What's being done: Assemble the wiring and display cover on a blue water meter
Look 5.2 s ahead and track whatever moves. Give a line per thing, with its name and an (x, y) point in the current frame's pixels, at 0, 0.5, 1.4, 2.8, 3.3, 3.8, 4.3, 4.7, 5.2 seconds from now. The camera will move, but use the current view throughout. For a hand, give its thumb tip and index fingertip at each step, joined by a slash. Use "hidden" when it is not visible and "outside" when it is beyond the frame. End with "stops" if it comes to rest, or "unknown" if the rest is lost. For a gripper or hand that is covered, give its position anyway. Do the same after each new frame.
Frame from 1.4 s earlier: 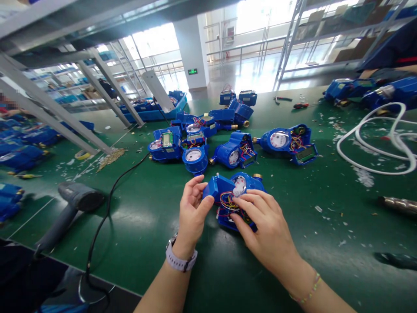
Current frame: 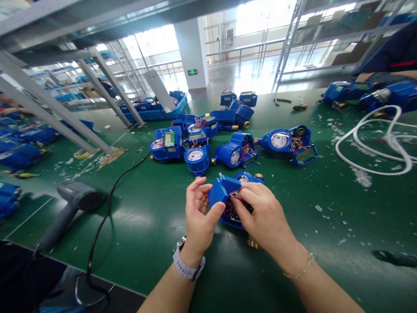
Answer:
blue water meter body: (241, 200) (241, 202) (240, 202) (240, 202) (241, 202) (242, 202) (243, 202) (243, 202) (253, 203)
blue display cover with wires: (222, 190) (223, 193) (222, 191) (217, 196) (219, 197) (217, 196) (226, 199) (224, 200) (230, 208)
left hand: (223, 200)/(204, 181) (226, 204)/(205, 182) (221, 201)/(203, 182) (209, 194)/(202, 177) (213, 194)/(203, 177) (208, 194)/(201, 176) (221, 210)/(207, 182) (230, 214)/(209, 184) (225, 205)/(218, 182)
right hand: (234, 196)/(236, 205) (228, 195)/(237, 203) (229, 195)/(238, 191) (234, 200)/(228, 200) (241, 198)/(232, 200) (245, 208)/(238, 207) (233, 201)/(236, 190) (241, 200)/(235, 200) (263, 207)/(251, 206)

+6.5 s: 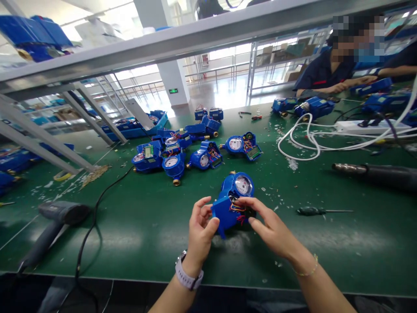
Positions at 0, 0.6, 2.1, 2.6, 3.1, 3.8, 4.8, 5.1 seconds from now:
blue display cover with wires: (224, 214) (237, 229) (251, 233) (250, 234) (253, 240) (258, 247) (253, 250) (251, 250)
left hand: (219, 217)/(209, 199) (232, 238)/(220, 217) (256, 258)/(236, 219) (255, 262)/(235, 219) (255, 258)/(242, 225) (249, 246)/(242, 230) (250, 237)/(251, 235) (250, 237)/(251, 234)
right hand: (246, 218)/(236, 204) (272, 232)/(266, 220) unknown

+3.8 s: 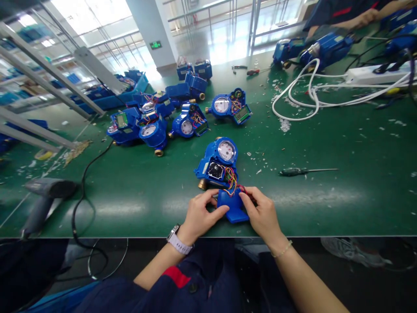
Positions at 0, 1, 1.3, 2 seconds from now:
right hand: (241, 194)/(238, 194) (239, 198)/(238, 195) (237, 200)/(237, 194) (230, 195)/(226, 193)

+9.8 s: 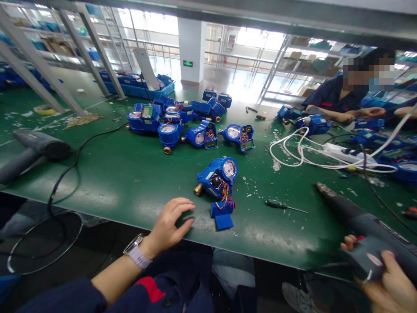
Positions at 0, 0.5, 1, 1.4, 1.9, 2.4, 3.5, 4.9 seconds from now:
dark heat gun with red trigger: (371, 231) (359, 219) stops
left hand: (190, 218)/(195, 209) (226, 212)/(223, 203) (223, 206)/(223, 207) (222, 205)/(222, 205) (223, 204)/(222, 204) (221, 201)/(218, 202) (223, 213)/(224, 201) (222, 204)/(223, 204)
right hand: (387, 239)/(358, 239) (276, 236)/(286, 217) (225, 219)/(232, 202) (230, 209)/(227, 206) (234, 205)/(229, 208) (224, 210)/(226, 202) (229, 208)/(228, 200) (227, 208)/(227, 201)

